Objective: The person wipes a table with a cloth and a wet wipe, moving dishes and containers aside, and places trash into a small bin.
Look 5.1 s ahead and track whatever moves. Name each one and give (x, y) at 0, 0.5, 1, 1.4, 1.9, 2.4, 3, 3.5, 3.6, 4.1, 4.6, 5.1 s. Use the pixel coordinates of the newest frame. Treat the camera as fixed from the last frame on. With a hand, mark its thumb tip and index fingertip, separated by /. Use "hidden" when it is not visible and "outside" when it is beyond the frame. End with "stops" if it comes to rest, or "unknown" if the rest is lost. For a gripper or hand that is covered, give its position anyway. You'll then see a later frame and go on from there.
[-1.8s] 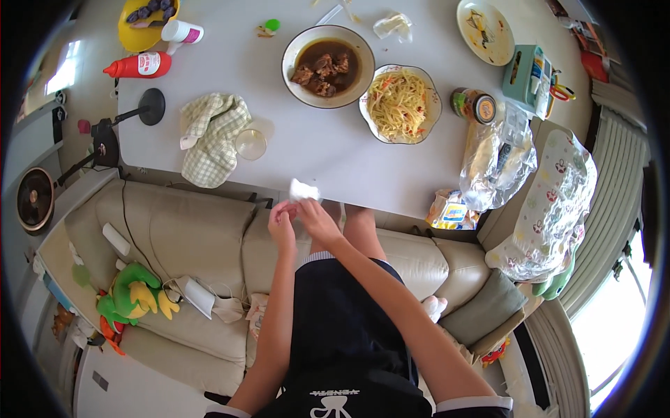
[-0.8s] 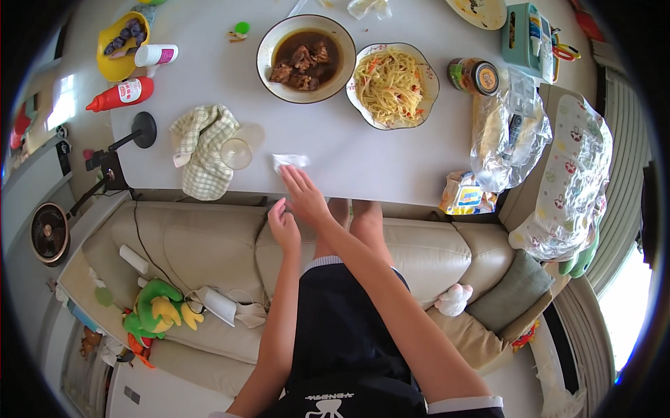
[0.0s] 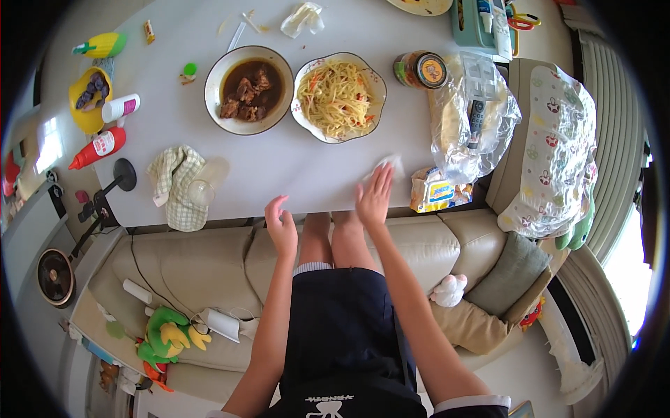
white wet wipe: (388, 167) (388, 137) (401, 109) (408, 78) (415, 40) (412, 46) (382, 22) (377, 10) (371, 6) outside (322, 36) (403, 42)
sauce jar with orange and black lid: (421, 69) (421, 69) (421, 69) (422, 74) (357, 83) (351, 138) (338, 143) (319, 149) (322, 154) (325, 166) (326, 170) (327, 171)
left hand: (283, 212)/(284, 198) (316, 184)/(322, 171) (407, 106)/(393, 69) (427, 94)/(419, 52) (375, 116)/(303, 69) (373, 173)/(309, 127) (365, 176)/(299, 132) (348, 179)/(285, 140) (351, 185)/(288, 145) (349, 199)/(295, 153) (349, 204)/(297, 156) (352, 202)/(299, 157)
right hand: (358, 184)/(382, 166) (365, 167)/(377, 142) (382, 136)/(391, 112) (387, 131)/(399, 109) (396, 57)/(404, 41) (392, 55)/(403, 46) (373, 40)/(381, 14) (373, 21)/(376, 6) (361, 15)/(364, 1) (344, 6)/(343, 2) (319, 47)/(321, 37) (409, 49)/(409, 41)

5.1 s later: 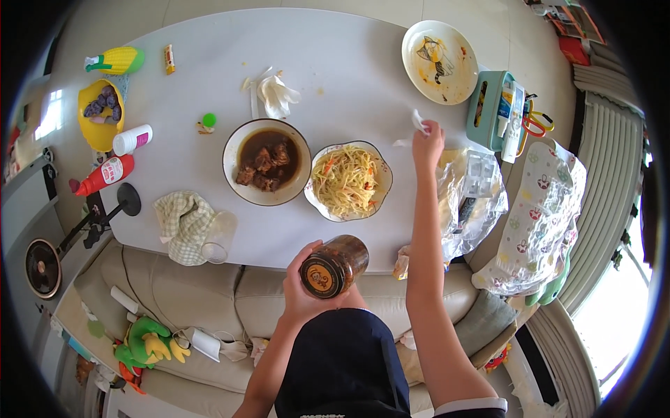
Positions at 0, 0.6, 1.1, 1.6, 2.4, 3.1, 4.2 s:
white wet wipe: (418, 124) (398, 113) (409, 106) (355, 90) (426, 140) (365, 97) (310, 90)
sauce jar with orange and black lid: (333, 266) (347, 266) (359, 270) (376, 264) (416, 235) (405, 234) (405, 234)
bowl of meat in broth: (267, 161) (267, 161) (267, 161) (267, 161) (267, 161) (267, 161) (281, 180)
left hand: (348, 289)/(310, 249) (354, 290)/(324, 247) (363, 294)/(337, 252) (380, 283)/(363, 244) (405, 252)/(421, 225) (382, 254)/(386, 233) (249, 167)/(250, 156)
right hand: (421, 132)/(423, 124) (397, 122)/(394, 116) (402, 120)/(405, 110) (344, 98)/(347, 95) (415, 137)/(412, 133) (368, 103)/(370, 93) (332, 124)/(336, 109)

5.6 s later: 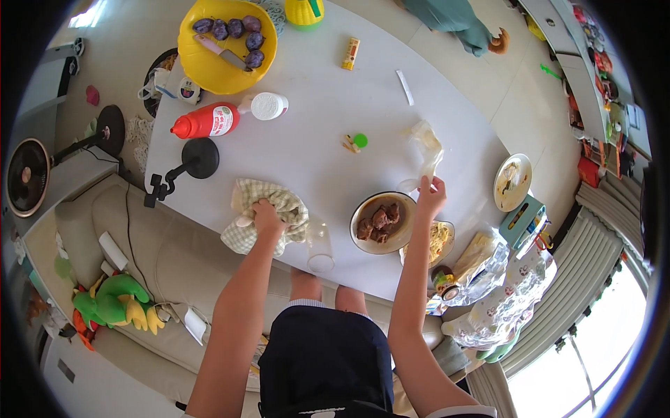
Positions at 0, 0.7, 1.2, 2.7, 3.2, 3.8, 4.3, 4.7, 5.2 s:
white wet wipe: (428, 168) (411, 172) (426, 200) (416, 163) (437, 161) (427, 167) stops
right hand: (427, 176)/(429, 179) (419, 174)/(422, 173) (429, 199)/(433, 200) (412, 169)/(415, 165) (433, 166)/(433, 164) (426, 173)/(425, 171) (428, 163)/(428, 160) (429, 163)/(430, 162) (428, 169)/(427, 168)

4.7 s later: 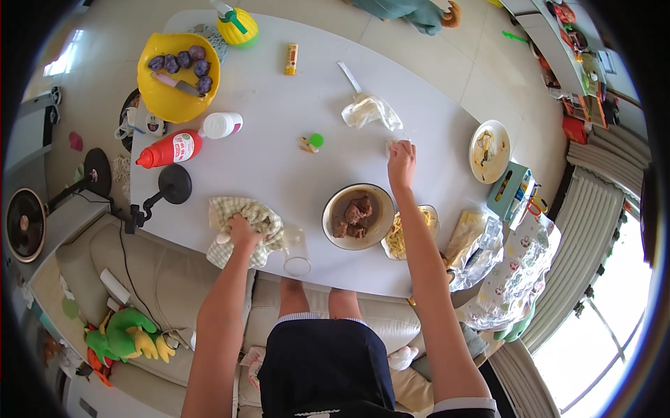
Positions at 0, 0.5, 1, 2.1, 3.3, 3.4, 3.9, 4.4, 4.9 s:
white wet wipe: (393, 146) (391, 148) (384, 160) (411, 144) (384, 139) (372, 139) stops
left hand: (266, 235)/(238, 216) (267, 235)/(238, 216) (265, 236)/(236, 217) (263, 236)/(236, 218) (275, 231)/(252, 216) (277, 230)/(254, 216) (251, 242)/(246, 233) (198, 258)/(196, 253) (183, 212)/(160, 197)
right hand: (393, 149)/(393, 148) (393, 155)/(392, 154) (390, 169)/(385, 165) (413, 149)/(410, 147) (384, 142)/(386, 130) (384, 153)/(393, 133) (275, 214)/(271, 207) (277, 214)/(276, 194) (281, 177)/(290, 162)

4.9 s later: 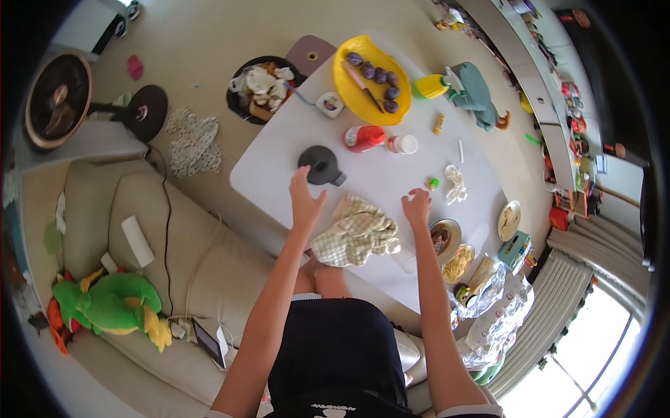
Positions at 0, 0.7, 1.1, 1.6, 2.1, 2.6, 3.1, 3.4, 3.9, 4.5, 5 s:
white wet wipe: (456, 194) (461, 205) (436, 218) (277, 196) (306, 171) (314, 154) (320, 144) (277, 193) (270, 137) (316, 195) (242, 189)
black phone stand: (321, 168) (321, 169) (283, 191) (223, 227) (226, 224) (228, 221) (229, 225) (225, 222) (215, 203) (220, 192) (190, 215)
left hand: (324, 192)/(309, 168) (317, 172)/(317, 166) (277, 198)/(275, 192) (221, 233)/(219, 227) (227, 232)/(225, 226) (229, 229)/(229, 223) (229, 234)/(228, 229) (227, 230)/(226, 224) (213, 211)/(214, 204) (210, 199)/(211, 194) (184, 221)/(184, 218)
right hand: (404, 199)/(412, 192) (459, 208)/(465, 206) (438, 223)/(439, 224) (279, 210)/(279, 200) (310, 183)/(309, 175) (317, 172)/(315, 158) (322, 162)/(323, 144) (284, 208)/(277, 196) (273, 155)/(270, 138) (323, 212)/(319, 196) (246, 205)/(241, 190)

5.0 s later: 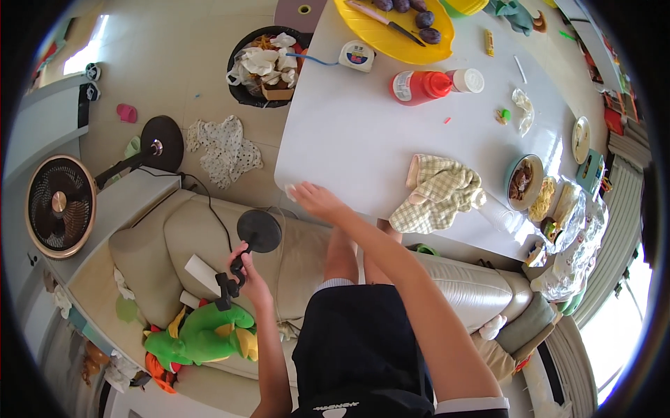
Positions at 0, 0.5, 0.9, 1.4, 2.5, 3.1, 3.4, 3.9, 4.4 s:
white wet wipe: (292, 191) (330, 207) (292, 182) (377, 123) (469, 123) stops
black phone stand: (247, 249) (258, 242) (265, 227) (295, 202) (320, 144) (327, 139) (333, 140) (323, 141) (303, 144)
red ketchup bottle: (421, 87) (421, 87) (421, 87) (421, 87) (421, 87) (421, 87) (421, 87) (420, 87) (381, 109)
small white tissue: (439, 75) (439, 75) (439, 75) (439, 75) (429, 87) (457, 154) (513, 101) stops
left hand: (243, 256)/(242, 251) (258, 248)/(255, 243) (266, 237)/(263, 229) (294, 210)/(291, 203) (323, 145)/(318, 139) (330, 140)/(327, 133) (336, 142)/(331, 134) (328, 140)/(323, 134) (308, 143)/(305, 137)
right hand: (303, 202)/(291, 190) (343, 217)/(332, 206) (295, 198)/(287, 185) (371, 142)/(376, 129) (426, 98)/(425, 96) (463, 151)/(456, 145) (498, 155)/(489, 151) (398, 111)/(428, 75) (368, 131)/(383, 98)

